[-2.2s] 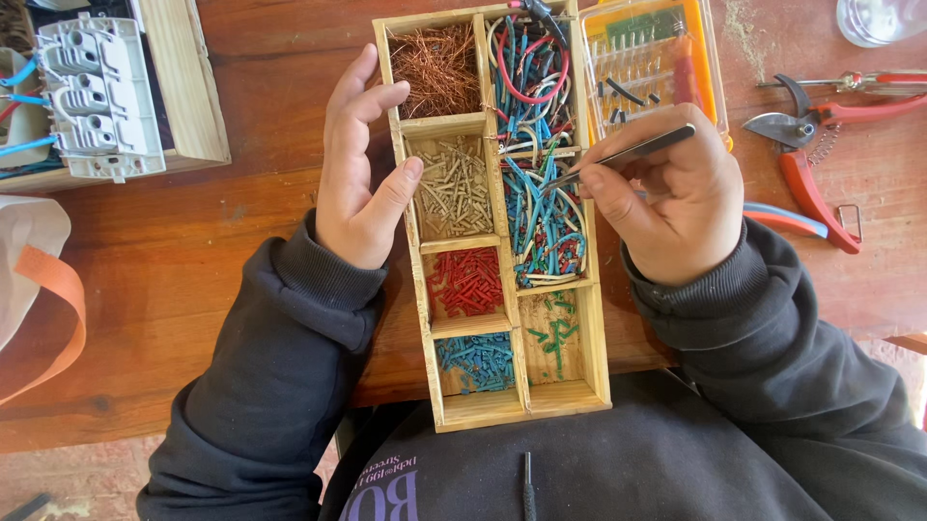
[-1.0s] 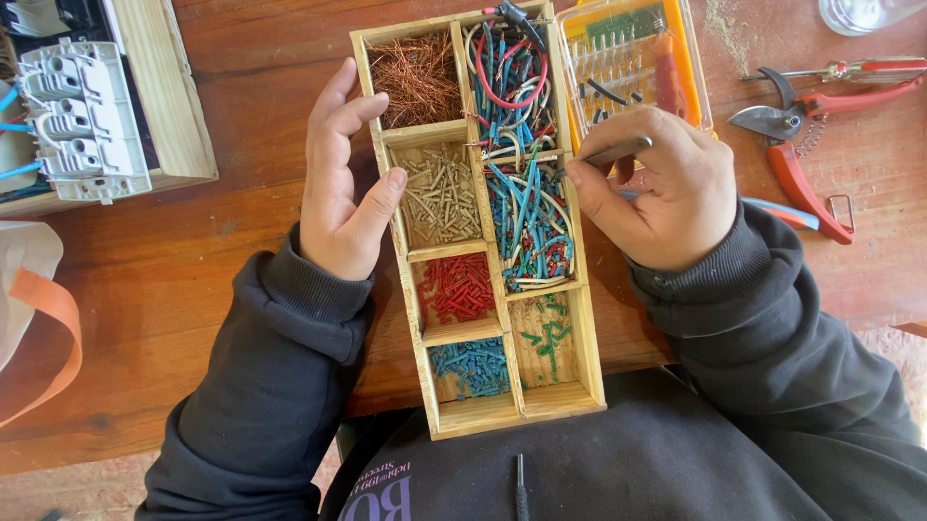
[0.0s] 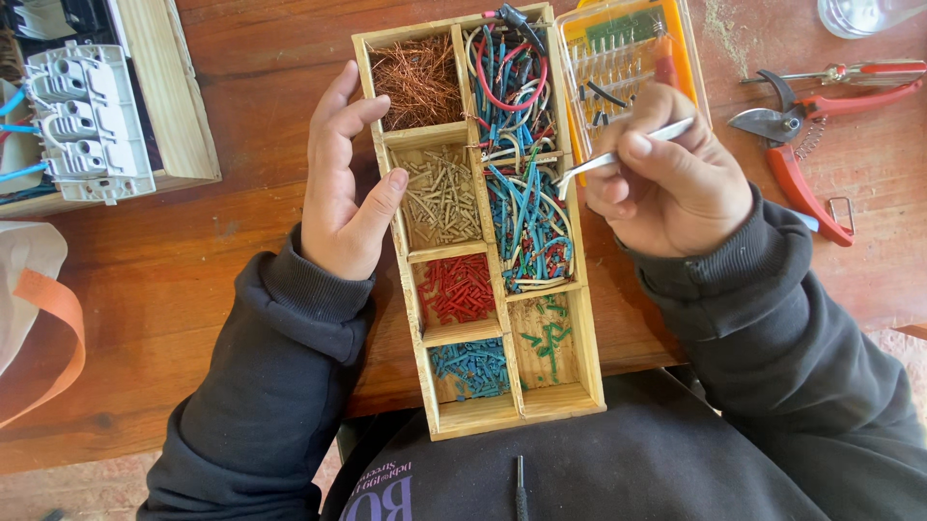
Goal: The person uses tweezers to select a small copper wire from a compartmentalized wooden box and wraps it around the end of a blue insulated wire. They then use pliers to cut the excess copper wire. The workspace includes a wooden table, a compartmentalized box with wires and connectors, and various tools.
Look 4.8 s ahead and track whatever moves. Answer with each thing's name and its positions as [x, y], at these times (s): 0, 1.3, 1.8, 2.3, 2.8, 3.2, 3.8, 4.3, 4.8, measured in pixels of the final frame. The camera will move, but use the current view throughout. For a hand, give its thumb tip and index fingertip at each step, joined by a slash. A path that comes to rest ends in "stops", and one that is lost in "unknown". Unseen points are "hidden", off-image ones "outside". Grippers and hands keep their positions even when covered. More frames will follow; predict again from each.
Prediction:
metal tweezers: [627, 152] [560, 242] [628, 194] [607, 239] [625, 242] [632, 235] [649, 222] [633, 275] [548, 299]
small red wire piece: hidden hidden hidden hidden hidden hidden hidden [571, 325] [482, 293]
left hand: [399, 171]/[383, 110] [410, 196]/[422, 173] [411, 196]/[429, 173] [401, 188]/[417, 164] stops
right hand: [630, 148]/[645, 151] [520, 239]/[544, 229] [567, 201]/[594, 196] [574, 247]/[560, 237] [597, 255]/[604, 241] [595, 249]/[610, 236] [610, 243]/[624, 228] [656, 291]/[656, 262] [532, 307]/[538, 296]

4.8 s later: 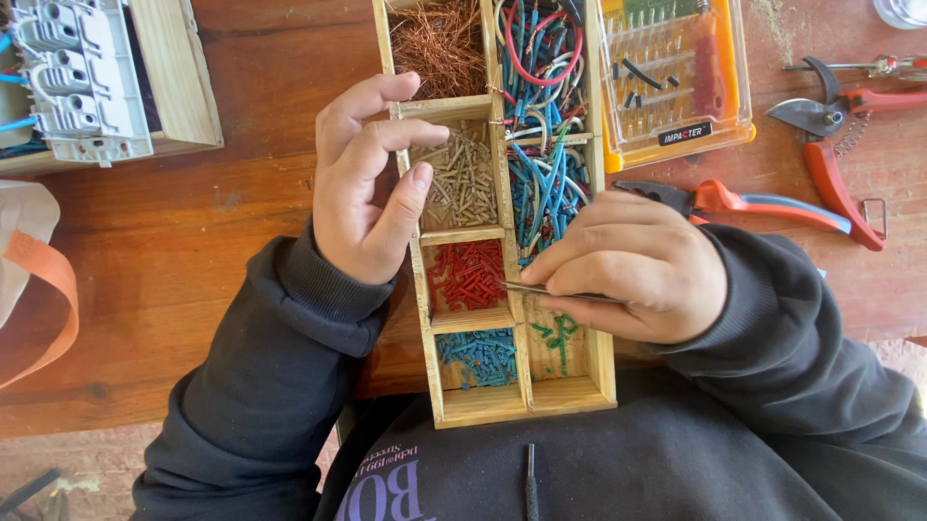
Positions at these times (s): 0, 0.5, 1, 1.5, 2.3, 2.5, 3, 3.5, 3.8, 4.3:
metal tweezers: [568, 294] [655, 239] [663, 231] [547, 317] [591, 280] [658, 245] [642, 239] [693, 210] [661, 157] [623, 187]
short white wire piece with copper core: hidden hidden hidden hidden hidden hidden hidden [592, 255] [617, 219] [532, 245]
left hand: [421, 165]/[440, 141] [418, 165]/[437, 141] [418, 165]/[437, 141] [418, 163]/[438, 140] [420, 162]/[441, 140] [422, 164]/[441, 140] [421, 162]/[441, 138] [420, 164]/[439, 141] [421, 165]/[440, 142] [506, 245]/[491, 210]
right hand: [550, 301]/[557, 291] [620, 222]/[622, 218] [617, 230]/[625, 230] [576, 330]/[556, 322] [558, 290]/[554, 280] [614, 259]/[624, 240] [614, 251]/[613, 238] [663, 234]/[663, 229] [674, 150]/[667, 158] [614, 185]/[607, 192]

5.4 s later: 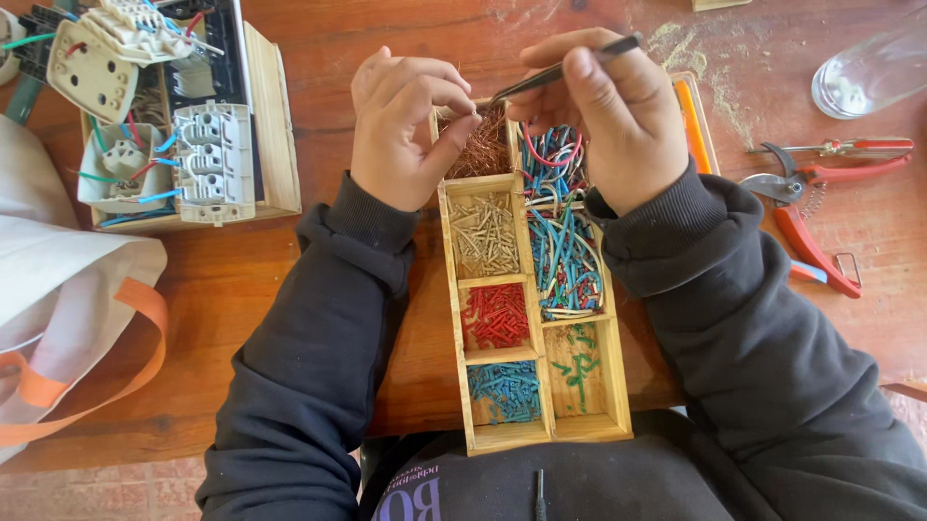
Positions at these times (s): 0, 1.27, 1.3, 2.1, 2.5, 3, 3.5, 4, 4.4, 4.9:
metal tweezers: [562, 69] [562, 112] [562, 112] [565, 101] [563, 101] [552, 135] [549, 130] [539, 148] [561, 102] [538, 114]
short white wire piece with copper core: [482, 104] [485, 125] [485, 125] [489, 124] [489, 124] [490, 124] [494, 116] [493, 118] [492, 119] [476, 120]
left hand: [472, 111]/[463, 120] [488, 115]/[480, 124] [487, 115]/[480, 123] [487, 114]/[483, 125] [487, 115]/[486, 122] [478, 115]/[483, 122] [495, 115]/[484, 108] [482, 113]/[482, 128] [481, 108]/[485, 124] [474, 109]/[482, 109]
right hand: [563, 62]/[525, 57] [523, 120]/[548, 117] [524, 120]/[549, 116] [525, 111]/[556, 107] [526, 112]/[554, 109] [526, 132]/[530, 140] [515, 121]/[527, 137] [510, 131]/[522, 137] [524, 117]/[531, 108] [503, 123]/[513, 118]

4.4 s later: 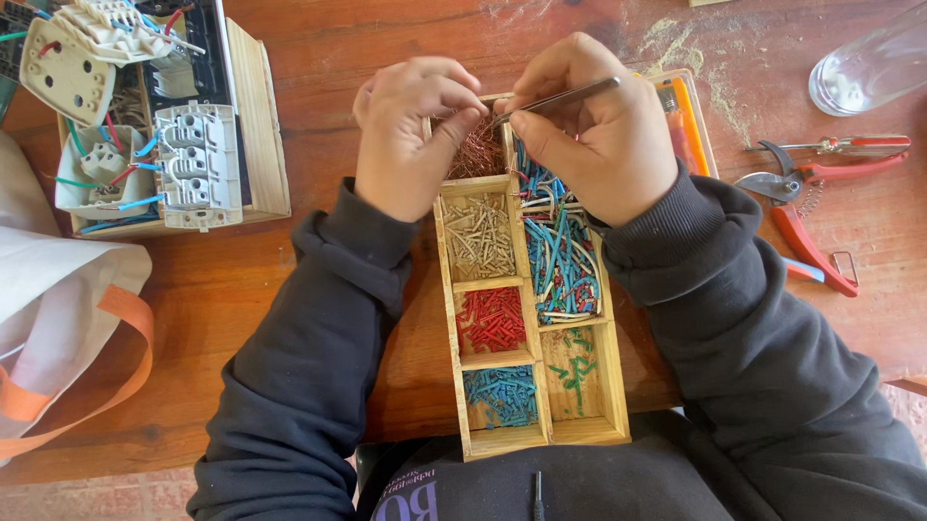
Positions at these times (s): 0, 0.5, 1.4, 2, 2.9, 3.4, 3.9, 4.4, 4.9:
metal tweezers: [556, 100] [532, 112] [532, 109] [540, 105] [536, 112] stops
short white wire piece with copper core: [485, 117] [468, 118] [469, 115] [465, 109] [470, 114] stops
left hand: [474, 106]/[478, 123] [466, 107]/[474, 106] [466, 105]/[475, 104] [459, 102]/[475, 105] [462, 103]/[476, 108] [466, 105]/[477, 105] [465, 105]/[477, 103] [467, 107]/[478, 109] [466, 106]/[477, 111]
right hand: [518, 116]/[525, 106] [496, 122]/[506, 116] [496, 113]/[511, 114] [500, 109]/[517, 109] [497, 115]/[515, 123] stops

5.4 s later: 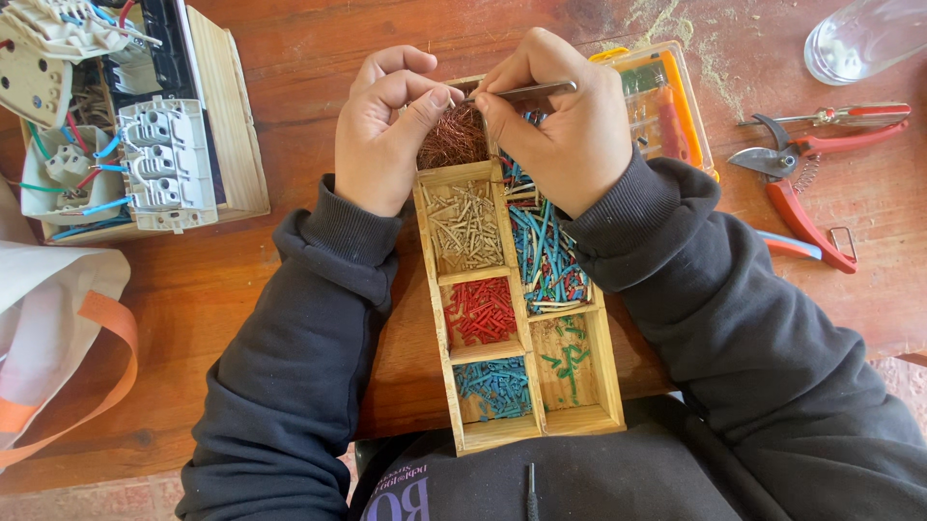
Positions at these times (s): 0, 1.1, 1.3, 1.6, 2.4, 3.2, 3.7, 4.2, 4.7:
metal tweezers: [520, 93] [516, 93] [517, 92] [520, 92] [518, 95] [519, 94] [520, 91] [536, 163] [552, 214]
left hand: [443, 90]/[454, 97] [441, 92]/[456, 96] [442, 92]/[455, 99] [445, 93]/[456, 97] [443, 89]/[454, 94] [437, 88]/[450, 92] [451, 92]/[456, 103] [405, 102]/[434, 97] [404, 185]/[428, 179]
right hand: [486, 93]/[501, 102] [480, 97]/[496, 103] [480, 96]/[498, 106] [483, 95]/[501, 105] [481, 99]/[498, 110] [485, 104]/[499, 107] [486, 96]/[499, 103] [497, 181]/[515, 183] [513, 233]/[519, 223]

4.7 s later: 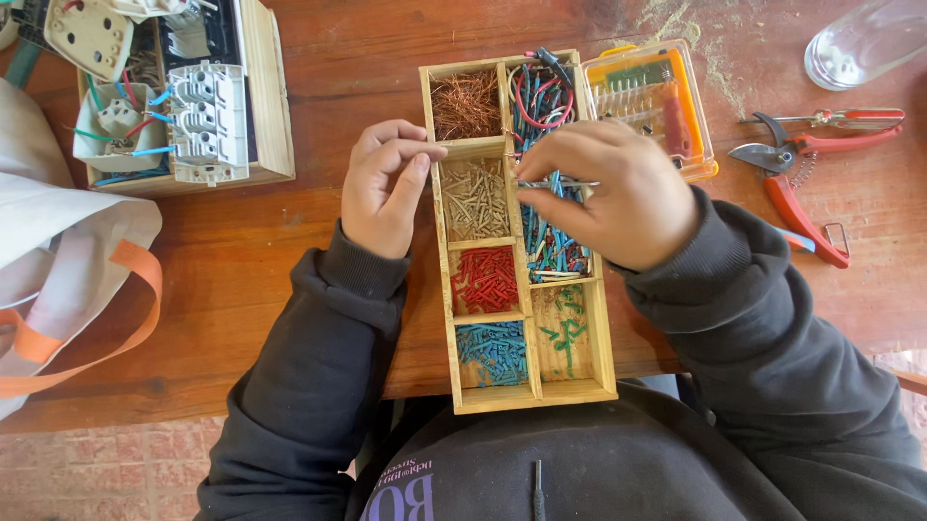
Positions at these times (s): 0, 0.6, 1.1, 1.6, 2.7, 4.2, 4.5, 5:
metal tweezers: [556, 184] [642, 190] [627, 198] [652, 174] [560, 271] [621, 247] [598, 250] [634, 204]
left hand: [421, 155]/[443, 152] [431, 158]/[451, 154] [431, 161]/[453, 158] stops
right hand: [519, 200]/[525, 191] [606, 193]/[605, 192] [598, 199]/[600, 205] [609, 184]/[613, 189] [532, 273]/[528, 263] [587, 239]/[599, 242] [570, 244]/[582, 247] [605, 204]/[621, 200]

